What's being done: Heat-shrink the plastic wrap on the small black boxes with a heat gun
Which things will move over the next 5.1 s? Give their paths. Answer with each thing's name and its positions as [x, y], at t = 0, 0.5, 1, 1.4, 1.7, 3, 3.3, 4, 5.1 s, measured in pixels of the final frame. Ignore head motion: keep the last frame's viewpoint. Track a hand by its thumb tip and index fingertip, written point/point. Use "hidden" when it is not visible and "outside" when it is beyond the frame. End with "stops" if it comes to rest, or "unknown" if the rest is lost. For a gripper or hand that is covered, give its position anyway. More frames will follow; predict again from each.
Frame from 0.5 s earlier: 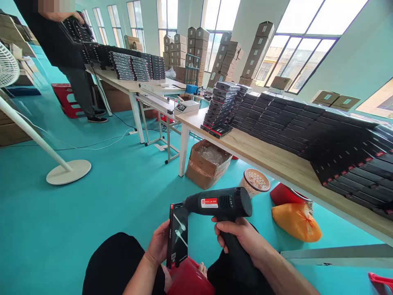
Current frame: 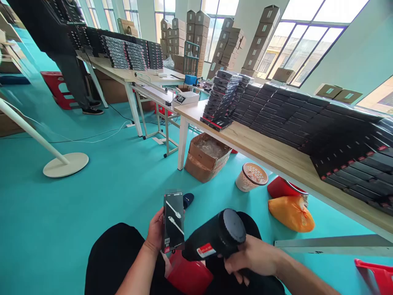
black heat gun: [218, 238] [220, 229] [214, 255] [201, 244] [218, 190] [207, 224] [208, 221] [220, 214] [222, 204]
small black plastic-wrapped box: [174, 221] [173, 220] [172, 223] [173, 219] [173, 224] [152, 216] [153, 215] hidden [174, 226]
left hand: [167, 207]/[179, 204] [165, 207]/[178, 204] [166, 208]/[177, 205] [169, 209]/[177, 209] [168, 209]/[177, 209] [147, 212]/[155, 206] [146, 213]/[153, 205] unknown
right hand: [226, 260]/[221, 254] [221, 264]/[225, 268] [222, 282]/[223, 282] [214, 276]/[218, 277] [209, 211]/[208, 209] [205, 250]/[205, 257] [203, 249]/[205, 261] [213, 230]/[209, 230] [216, 223]/[212, 222]

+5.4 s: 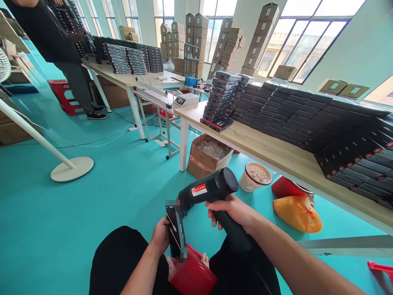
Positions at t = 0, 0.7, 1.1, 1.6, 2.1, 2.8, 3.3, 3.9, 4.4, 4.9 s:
black heat gun: [213, 188] [240, 232] [237, 220] [225, 212] [211, 223] [222, 194] [219, 239] [208, 231] [229, 215] [235, 228]
small black plastic-wrapped box: [176, 231] [166, 234] [172, 235] [174, 238] [174, 235] [177, 229] [172, 226] [157, 224] [165, 219] [167, 222]
left hand: [172, 222]/[173, 220] [156, 207]/[176, 205] [167, 214]/[181, 213] [173, 215]/[184, 222] [172, 214]/[180, 215] [172, 212]/[182, 213] [164, 210]/[177, 207] [151, 215]/[159, 209] [155, 217]/[157, 210] [157, 220]/[159, 213]
right hand: [207, 206]/[206, 207] [241, 245]/[230, 248] [234, 230]/[227, 232] [222, 229]/[216, 231] [211, 245]/[210, 245] [215, 210]/[214, 211] [225, 266]/[220, 262] [208, 251]/[205, 255] [222, 230]/[217, 230] [235, 250]/[226, 249]

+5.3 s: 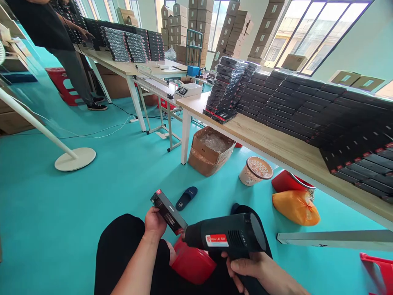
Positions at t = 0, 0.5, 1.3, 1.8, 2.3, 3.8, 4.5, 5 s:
black heat gun: [230, 236] [220, 194] [221, 231] [235, 221] [218, 208] [228, 195] [229, 189] [220, 235]
small black plastic-wrapped box: [169, 212] [176, 223] [171, 219] [174, 213] [177, 211] [180, 203] [177, 213] [169, 214]
left hand: [160, 208]/[161, 203] [172, 210]/[175, 207] [165, 209]/[167, 206] [169, 208]/[171, 202] [180, 216]/[182, 207] [177, 206]/[178, 201] [171, 204]/[173, 199] [161, 201]/[169, 197]
right hand: [228, 257]/[225, 262] [214, 217]/[213, 217] [220, 258]/[221, 258] [230, 239]/[228, 241] [217, 227]/[216, 225] [220, 217]/[220, 216] [219, 206]/[217, 206] [228, 271]/[225, 270]

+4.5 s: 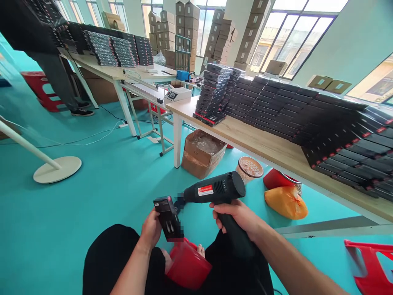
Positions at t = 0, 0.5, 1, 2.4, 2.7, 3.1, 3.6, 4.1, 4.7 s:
black heat gun: [218, 190] [210, 236] [197, 199] [202, 225] [214, 209] [209, 199] [214, 196] [209, 189] [230, 213]
small black plastic-wrapped box: [169, 219] [160, 221] [161, 226] [154, 220] [160, 217] [169, 213] [171, 210] [169, 223] [160, 215]
left hand: [162, 210]/[164, 205] [152, 208]/[160, 203] [159, 206]/[169, 205] [147, 210]/[150, 214] unknown
right hand: [208, 208]/[207, 207] [219, 271]/[216, 270] [202, 220]/[199, 220] [200, 251]/[205, 263] [207, 231]/[206, 230] [204, 218]/[205, 217] [212, 215]/[211, 214] [208, 206]/[206, 207] [231, 228]/[224, 231]

